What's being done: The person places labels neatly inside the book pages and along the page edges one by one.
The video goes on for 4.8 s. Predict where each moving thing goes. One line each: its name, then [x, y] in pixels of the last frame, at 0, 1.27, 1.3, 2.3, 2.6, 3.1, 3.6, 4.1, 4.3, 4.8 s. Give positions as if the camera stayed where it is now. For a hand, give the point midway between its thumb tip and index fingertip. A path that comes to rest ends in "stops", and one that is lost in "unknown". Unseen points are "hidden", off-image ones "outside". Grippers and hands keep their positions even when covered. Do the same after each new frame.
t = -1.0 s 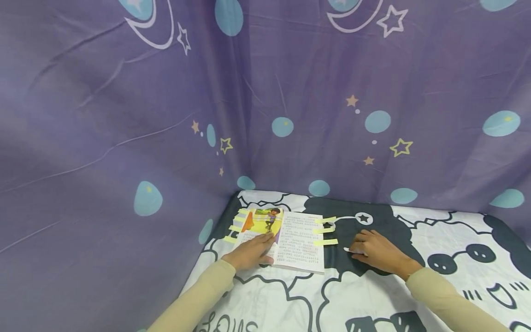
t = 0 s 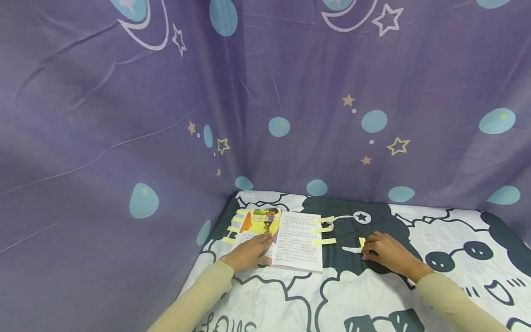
right hand: [357, 257] [355, 246] [355, 245] [357, 239] [357, 241] [358, 239] stops

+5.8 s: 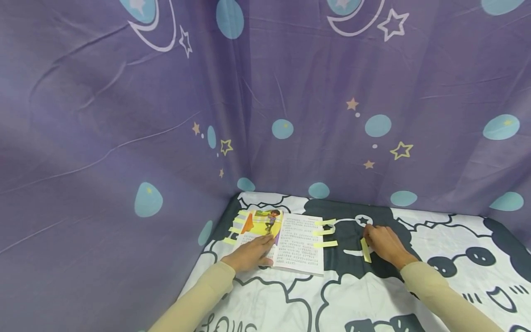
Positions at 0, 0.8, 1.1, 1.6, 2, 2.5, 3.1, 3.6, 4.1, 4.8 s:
yellow sticky label: [364, 245] [364, 239] [360, 239] [355, 239] [346, 243] [333, 249] [319, 255] [317, 257] stops
right hand: [361, 238] [361, 237] [357, 238] [350, 240] [343, 245] [329, 249] [316, 255] [314, 259] stops

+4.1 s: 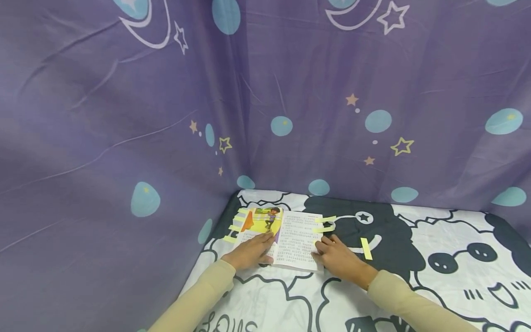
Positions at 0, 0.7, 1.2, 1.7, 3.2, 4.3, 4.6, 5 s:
yellow sticky label: [315, 255] [316, 256] [319, 257] [233, 239] stops
left hand: [268, 249] [277, 255] [278, 255] [275, 256] [269, 259] [272, 250] stops
right hand: [311, 257] [312, 256] [320, 260] [349, 250] [361, 253] [358, 248] stops

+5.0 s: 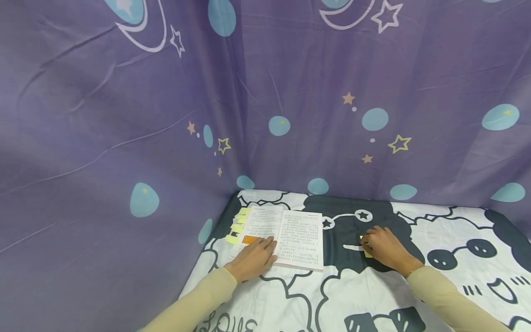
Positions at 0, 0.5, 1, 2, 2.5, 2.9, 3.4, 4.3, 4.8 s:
right hand: [357, 247] [357, 244] [359, 241] [357, 237] [358, 235] stops

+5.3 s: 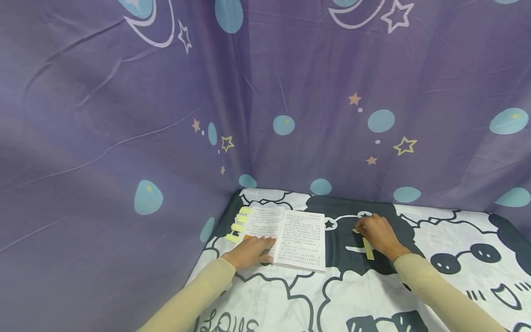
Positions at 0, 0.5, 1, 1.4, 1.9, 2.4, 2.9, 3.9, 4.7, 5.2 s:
yellow sticky label: [357, 231] [340, 223] [325, 222] [322, 225] [322, 227] [321, 226] [321, 226] [330, 225] stops
right hand: [351, 229] [337, 223] [321, 220] [317, 223] [317, 225] [317, 227] [316, 228] [347, 243] [356, 256] [361, 256]

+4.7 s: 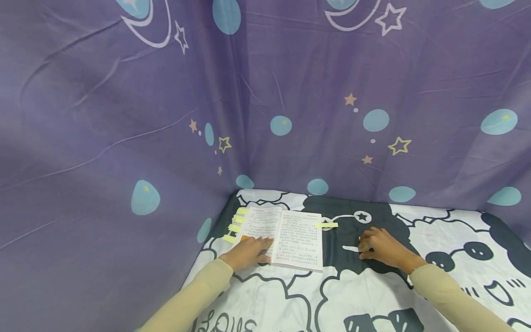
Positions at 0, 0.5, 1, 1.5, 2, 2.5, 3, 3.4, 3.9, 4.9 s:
right hand: [353, 255] [358, 255] [357, 252] [358, 249] [355, 244] [359, 241] [357, 240] [358, 239] stops

